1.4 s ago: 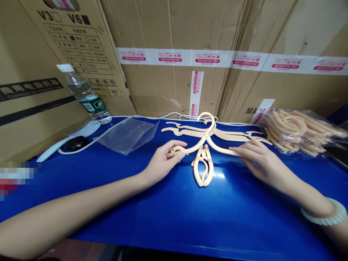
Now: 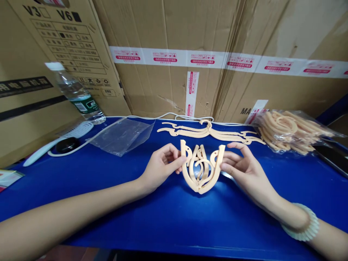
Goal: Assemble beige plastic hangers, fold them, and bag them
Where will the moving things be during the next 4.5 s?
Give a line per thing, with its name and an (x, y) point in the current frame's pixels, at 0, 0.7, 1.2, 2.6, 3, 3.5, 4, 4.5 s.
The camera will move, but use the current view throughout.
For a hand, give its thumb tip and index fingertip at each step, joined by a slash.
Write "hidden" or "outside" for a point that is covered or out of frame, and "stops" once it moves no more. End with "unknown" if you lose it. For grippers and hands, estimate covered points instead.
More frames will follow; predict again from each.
beige plastic folding hanger: (200, 159) (200, 159) (200, 159) (192, 157) (192, 157) (191, 157) (192, 157) (191, 154)
beige plastic folding hanger: (201, 174) (201, 168) (204, 167) (212, 162) (211, 162) (210, 161) (210, 160) (209, 158)
left hand: (189, 157)/(175, 160) (189, 164)/(188, 161) (193, 177)/(198, 159) (194, 208)/(204, 179) (192, 203)/(203, 178) (190, 201)/(201, 178) (190, 198)/(199, 181) (191, 196)/(200, 176)
right hand: (221, 163)/(229, 149) (217, 178)/(207, 164) (218, 179)/(209, 164) (216, 179)/(210, 154) (216, 179)/(211, 156) (215, 178)/(208, 159) (219, 181)/(208, 171) (219, 180)/(205, 168)

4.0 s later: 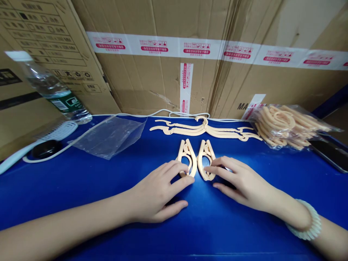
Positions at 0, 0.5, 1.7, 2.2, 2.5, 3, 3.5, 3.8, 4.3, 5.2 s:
beige plastic folding hanger: (205, 130) (205, 130) (205, 130) (205, 130) (205, 130) (205, 130) (205, 130) (205, 130) (205, 130) (215, 115)
left hand: (186, 202)/(195, 183) (186, 200)/(196, 178) (183, 190)/(191, 170) (174, 168)/(180, 161) (174, 168)/(180, 161) (174, 167)/(180, 160) (174, 167)/(179, 161) (173, 166)/(179, 159) (173, 167)/(179, 159) (167, 146)/(164, 137)
right hand: (216, 182)/(204, 172) (216, 181)/(202, 169) (217, 178)/(204, 159) (220, 168)/(214, 157) (221, 168)/(214, 160) (221, 169)/(214, 160) (221, 168)/(214, 160) (222, 165)/(213, 152) (235, 143)/(231, 135) (244, 141)/(245, 135)

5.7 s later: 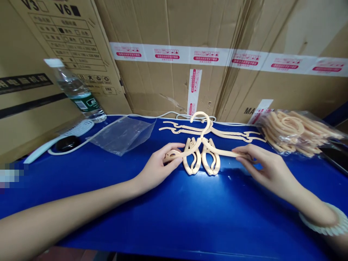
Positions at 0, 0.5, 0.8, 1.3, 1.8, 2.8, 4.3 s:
beige plastic folding hanger: (202, 139) (199, 137) (200, 136) (202, 152) (201, 170) (209, 161) (209, 161)
left hand: (183, 158)/(184, 147) (181, 154)/(179, 149) (181, 155)/(180, 149) (181, 150)/(175, 141) (190, 161)/(176, 158) (192, 180)/(201, 163) (194, 186)/(204, 159)
right hand: (239, 157)/(234, 153) (249, 157)/(234, 150) (245, 156)/(234, 144) (240, 151)/(236, 144) (223, 172)/(219, 171) (225, 179)/(214, 161) (223, 180)/(215, 163)

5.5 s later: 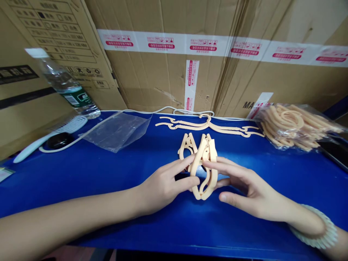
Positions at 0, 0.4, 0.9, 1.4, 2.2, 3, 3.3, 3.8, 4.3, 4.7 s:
beige plastic folding hanger: (204, 169) (236, 152) (227, 154) (223, 151) (219, 150) stops
beige plastic folding hanger: (208, 124) (208, 124) (208, 124) (208, 124) (208, 124) (212, 127) (215, 121) (216, 115) (199, 133) (199, 133)
left hand: (192, 183)/(206, 170) (186, 181)/(201, 166) (189, 189)/(202, 170) (189, 191)/(201, 171) (181, 164)/(188, 155) (177, 156)/(181, 152) (174, 154)/(176, 149) (169, 142)/(163, 127) (175, 149)/(178, 140) (176, 150)/(178, 143)
right hand: (219, 194)/(205, 163) (233, 154)/(226, 142) (226, 177)/(219, 145) (219, 174)/(219, 144) (235, 146)/(229, 139) (239, 141)/(236, 140) (241, 139)/(243, 139) (246, 140)/(242, 136) (239, 152)/(224, 145) (250, 152)/(231, 140)

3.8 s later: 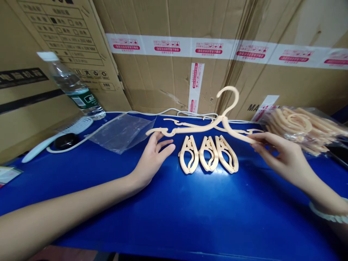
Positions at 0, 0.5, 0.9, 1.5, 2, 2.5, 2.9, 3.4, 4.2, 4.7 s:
beige plastic folding hanger: (222, 118) (205, 136) (204, 136) (206, 138) (209, 172) (202, 176) (207, 168) (211, 168) (213, 170) (213, 171)
left hand: (174, 144)/(167, 129) (180, 152)/(183, 143) (181, 153)/(183, 145) (179, 150)/(178, 139) (183, 155)/(178, 139) (190, 165)/(183, 149) (190, 173)/(196, 164) (191, 183)/(209, 163) stops
right hand: (253, 144)/(248, 139) (245, 156)/(230, 148) (257, 156)/(238, 144) (248, 148)/(242, 139) (243, 151)/(237, 140) (226, 188)/(216, 175) (225, 192)/(210, 174) (225, 190)/(213, 173) (228, 191)/(220, 187) (230, 193)/(220, 190)

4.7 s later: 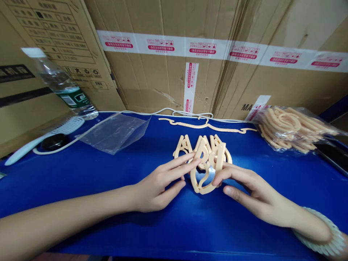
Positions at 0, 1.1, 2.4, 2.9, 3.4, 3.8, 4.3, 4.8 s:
beige plastic folding hanger: (206, 169) (241, 154) (231, 148) (232, 149) (233, 148) (233, 148) (236, 150) (233, 150)
left hand: (182, 181)/(202, 161) (183, 184)/(198, 172) (187, 189)/(198, 165) (187, 190)/(198, 166) (187, 190)/(198, 166) (187, 190)/(198, 166) (182, 175)/(192, 158) (180, 172)/(188, 164)
right hand: (222, 190)/(213, 188) (241, 172)/(232, 151) (225, 172)/(213, 155) (224, 169)/(211, 158) (225, 169)/(207, 163) (223, 169)/(206, 163) (235, 161)/(225, 149) (234, 162)/(225, 153)

